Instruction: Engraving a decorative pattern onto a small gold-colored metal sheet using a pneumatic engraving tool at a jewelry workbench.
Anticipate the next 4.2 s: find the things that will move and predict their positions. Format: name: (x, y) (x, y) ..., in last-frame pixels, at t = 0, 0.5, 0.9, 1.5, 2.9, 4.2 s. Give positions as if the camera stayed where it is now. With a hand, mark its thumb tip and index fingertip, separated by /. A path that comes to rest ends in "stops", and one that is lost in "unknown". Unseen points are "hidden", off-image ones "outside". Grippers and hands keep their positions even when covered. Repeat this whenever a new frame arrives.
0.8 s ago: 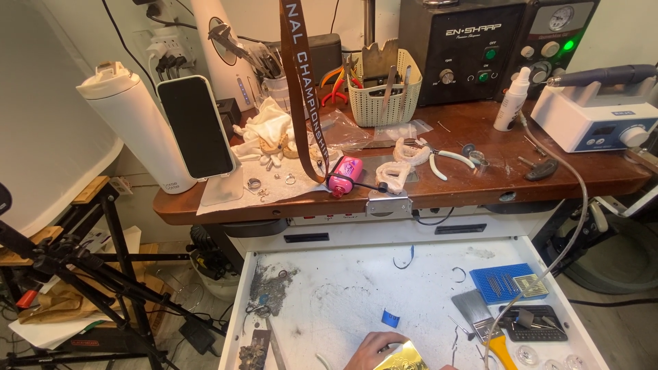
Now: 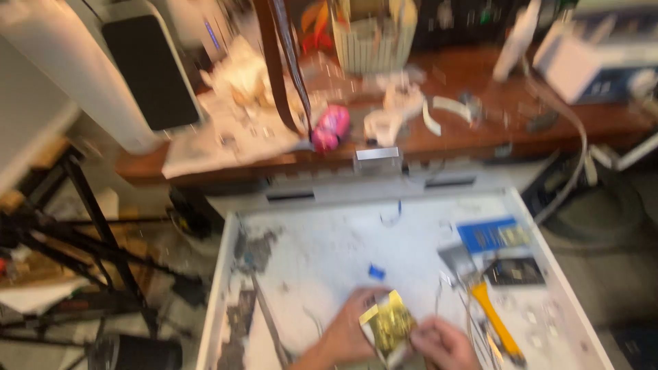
pneumatic engraving handpiece with hose: (422, 335) (430, 343) (432, 337) (435, 339) (433, 338) (441, 340)
left hand: (397, 348)/(387, 291) (400, 343)/(396, 308) (395, 341)/(391, 304) (397, 344)/(389, 304) (397, 349)/(397, 309) (398, 350)/(396, 307)
right hand: (412, 334)/(420, 341) (426, 343)/(419, 338) (427, 339)/(425, 332) (428, 340)/(426, 331) (414, 333)/(412, 319) (431, 339)/(427, 326)

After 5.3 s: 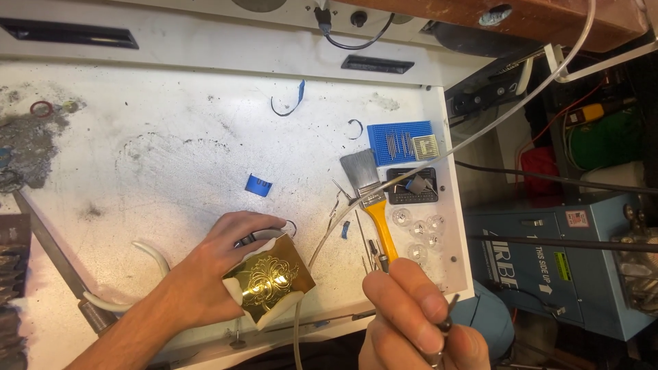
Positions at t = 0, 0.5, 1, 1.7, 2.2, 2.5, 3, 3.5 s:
pneumatic engraving handpiece with hose: (440, 337) (434, 325) (422, 279) (387, 249) (383, 249) (383, 253) (376, 275) (385, 346)
right hand: (465, 331)/(441, 313) (460, 308)/(429, 301) (436, 261)/(424, 265) (401, 216)/(384, 230) (399, 216)/(382, 232) (397, 219)/(380, 233) (383, 247)/(371, 258) (404, 317)/(375, 298)

